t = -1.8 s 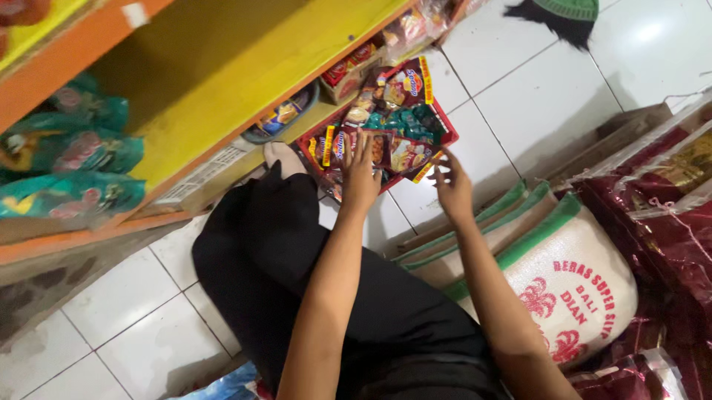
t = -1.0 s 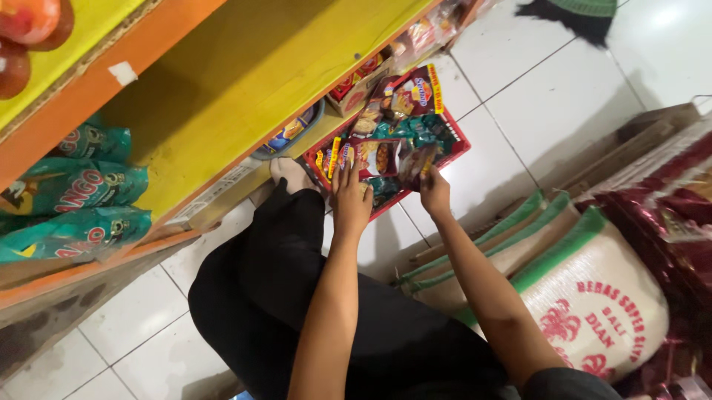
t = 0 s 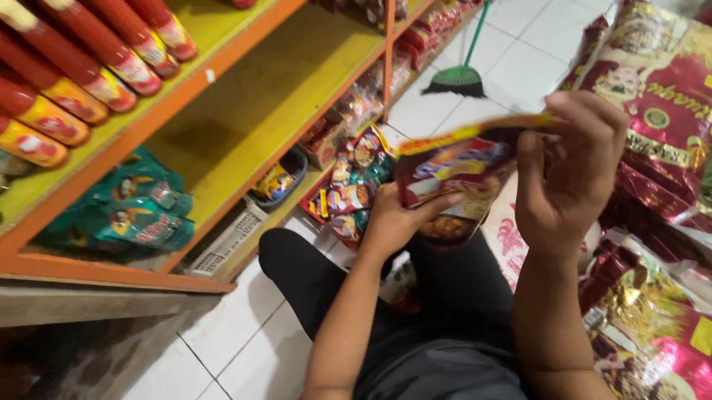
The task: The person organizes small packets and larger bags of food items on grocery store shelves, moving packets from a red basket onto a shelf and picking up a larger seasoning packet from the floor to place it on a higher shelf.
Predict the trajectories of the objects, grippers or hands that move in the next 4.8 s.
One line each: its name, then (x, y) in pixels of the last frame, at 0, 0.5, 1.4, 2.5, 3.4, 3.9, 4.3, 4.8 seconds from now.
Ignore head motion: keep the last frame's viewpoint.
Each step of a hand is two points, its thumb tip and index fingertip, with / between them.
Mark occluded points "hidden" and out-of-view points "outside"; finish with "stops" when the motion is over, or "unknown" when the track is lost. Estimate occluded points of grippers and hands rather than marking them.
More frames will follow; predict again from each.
maroon Sedaap soy sauce pouch: (462, 178) (312, 143) (327, 141) (350, 383) outside outside outside outside
left hand: (455, 202)/(446, 182) (328, 146)/(320, 139) (343, 136)/(331, 134) (369, 385)/(362, 380) outside outside outside outside
right hand: (515, 136)/(548, 119) (353, 166)/(348, 145) (360, 151)/(348, 134) (391, 343)/(352, 362) (389, 348)/(355, 375) (406, 361)/(370, 379) (402, 369)/(376, 378) (400, 381)/(381, 389)

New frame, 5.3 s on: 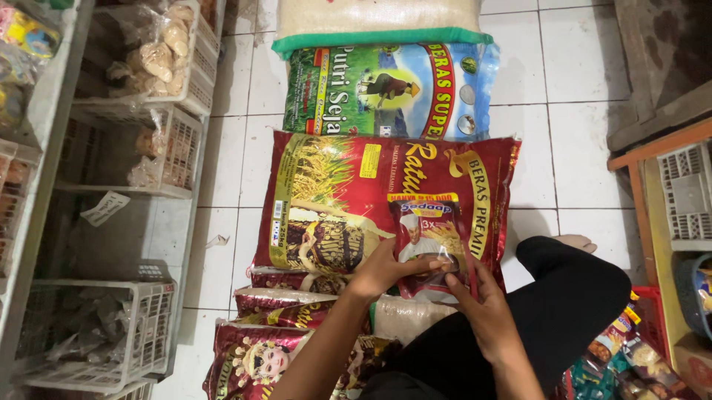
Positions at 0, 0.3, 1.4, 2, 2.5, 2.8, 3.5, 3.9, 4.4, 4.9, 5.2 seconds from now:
maroon Sedaap soy sauce pouch: (428, 244) (469, 225) outside hidden hidden hidden outside outside outside outside outside
left hand: (433, 261)/(433, 254) (444, 262)/(444, 247) (603, 347)/(609, 339) outside outside outside outside outside outside outside outside
right hand: (450, 278)/(456, 253) (470, 271)/(468, 252) outside outside outside outside outside outside outside outside outside

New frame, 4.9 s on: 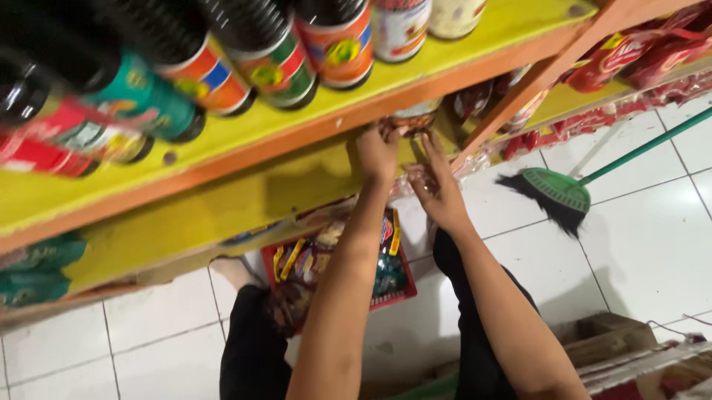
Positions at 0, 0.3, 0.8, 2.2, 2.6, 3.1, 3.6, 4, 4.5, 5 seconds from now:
maroon Sedaap soy sauce pouch: (412, 116) (453, 96) (453, 96) (453, 96) (453, 96) (453, 96) (453, 96) (453, 96) (453, 96) hidden
maroon Sedaap soy sauce pouch: (388, 231) (388, 231) (388, 231) outside outside outside (406, 399) (416, 333) (437, 196) (430, 102)
left hand: (397, 129)/(384, 117) (352, 226)/(332, 197) (318, 273)/(312, 258) outside outside outside outside outside/(378, 388) (408, 222)/(404, 228) (429, 136)/(400, 105)
right hand: (412, 179)/(425, 135) (404, 192)/(404, 163) (377, 247)/(381, 251) outside outside outside outside outside (483, 213)/(471, 209) (442, 149)/(460, 120)

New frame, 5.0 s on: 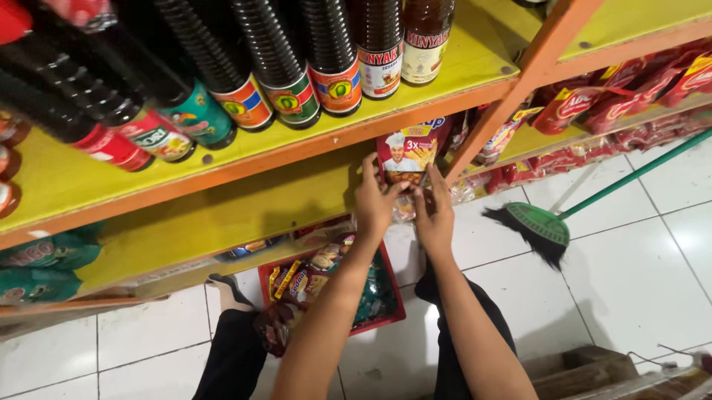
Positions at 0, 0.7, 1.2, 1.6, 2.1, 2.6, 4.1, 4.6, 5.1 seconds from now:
maroon Sedaap soy sauce pouch: (408, 150) (409, 142) (405, 137) (431, 94) stops
maroon Sedaap soy sauce pouch: (327, 256) (327, 256) (327, 256) (327, 256) (327, 256) (327, 256) (335, 266) (359, 286) (362, 295)
maroon Sedaap soy sauce pouch: (305, 284) (305, 284) (305, 284) (305, 284) (305, 284) (305, 284) (274, 289) (282, 284) (299, 286)
left hand: (405, 180)/(379, 153) (393, 169)/(382, 147) (393, 157)/(370, 129) (387, 186)/(362, 152) (318, 308)/(304, 290) (304, 306)/(290, 294) (265, 290)/(267, 289) (269, 291)/(278, 285) (286, 298)/(298, 295)
right hand: (416, 191)/(431, 167) (402, 191)/(426, 157) (401, 181)/(424, 143) (408, 199)/(428, 171) (359, 268)/(354, 255) (333, 301)/(349, 291) (346, 279)/(344, 270) (374, 305)/(390, 302) (374, 307)/(380, 298)

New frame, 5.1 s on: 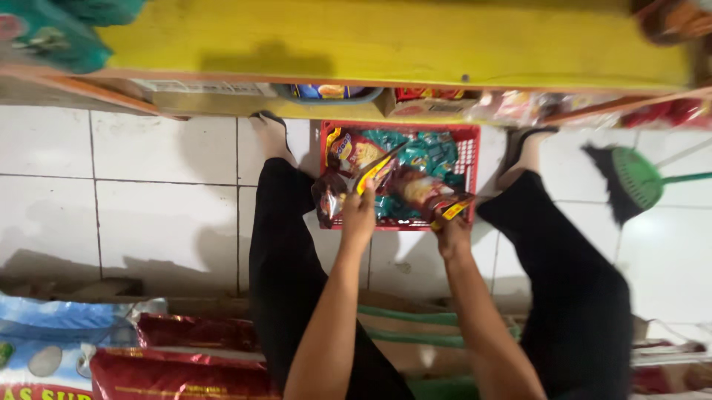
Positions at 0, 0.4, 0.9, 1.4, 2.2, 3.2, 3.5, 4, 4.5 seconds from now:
maroon Sedaap soy sauce pouch: (431, 197) (488, 268) outside hidden outside outside outside outside outside
maroon Sedaap soy sauce pouch: (378, 171) (387, 207) (471, 363) outside outside outside outside (483, 223) (481, 237)
left hand: (370, 184)/(374, 182) (373, 209)/(378, 195) (464, 395)/(456, 361) outside outside outside outside (449, 248)/(438, 263) (443, 255)/(443, 240)
right hand: (439, 212)/(447, 204) (494, 250)/(493, 246) outside outside outside outside (662, 380)/(628, 362) outside (605, 44)/(669, 23)

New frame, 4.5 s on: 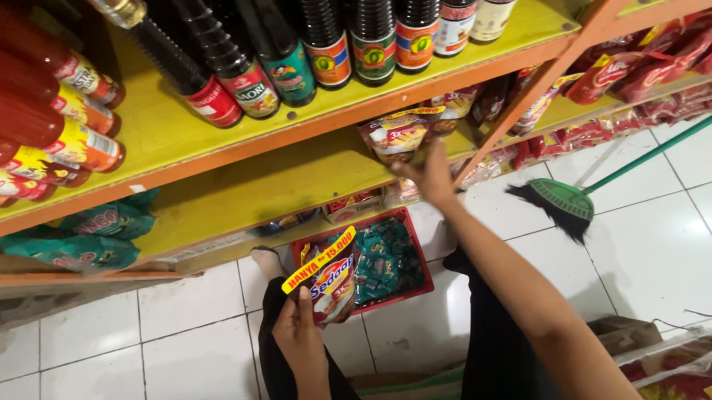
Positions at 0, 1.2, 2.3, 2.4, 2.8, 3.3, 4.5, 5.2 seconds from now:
maroon Sedaap soy sauce pouch: (328, 280) (408, 167) (397, 136) (398, 135) (398, 131) (398, 131) hidden hidden
maroon Sedaap soy sauce pouch: (310, 253) (310, 253) (310, 253) (310, 253) (310, 253) (310, 253) (338, 258) (327, 272)
left hand: (303, 292)/(313, 287) (375, 164)/(381, 172) (392, 152)/(360, 130) (391, 150)/(361, 126) (376, 129)/(369, 122) (389, 205)/(365, 183) (288, 270)/(300, 263) (319, 273)/(331, 277)
right hand: (395, 167)/(423, 148) (408, 197)/(437, 160) (410, 172)/(421, 140) (409, 172)/(419, 140) (410, 172)/(419, 140) (409, 182)/(410, 153) (360, 275)/(365, 277) (355, 281)/(360, 281)

